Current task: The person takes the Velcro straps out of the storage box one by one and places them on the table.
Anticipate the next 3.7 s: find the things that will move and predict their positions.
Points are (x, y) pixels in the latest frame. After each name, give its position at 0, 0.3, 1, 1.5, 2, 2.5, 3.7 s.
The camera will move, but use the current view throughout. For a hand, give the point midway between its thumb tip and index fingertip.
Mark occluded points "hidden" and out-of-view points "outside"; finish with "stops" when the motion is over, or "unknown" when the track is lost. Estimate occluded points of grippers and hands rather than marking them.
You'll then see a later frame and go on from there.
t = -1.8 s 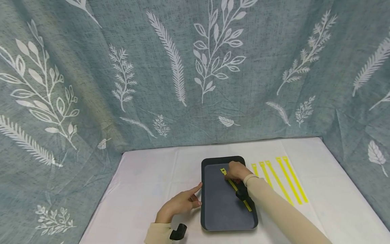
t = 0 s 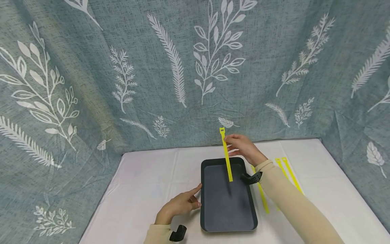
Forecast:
yellow Velcro strap: (227, 155) (231, 150) (246, 142) (267, 141) (289, 143) (307, 156) hidden
right hand: (215, 139) (220, 134) (236, 126) (253, 124) (273, 125) (290, 138) unknown

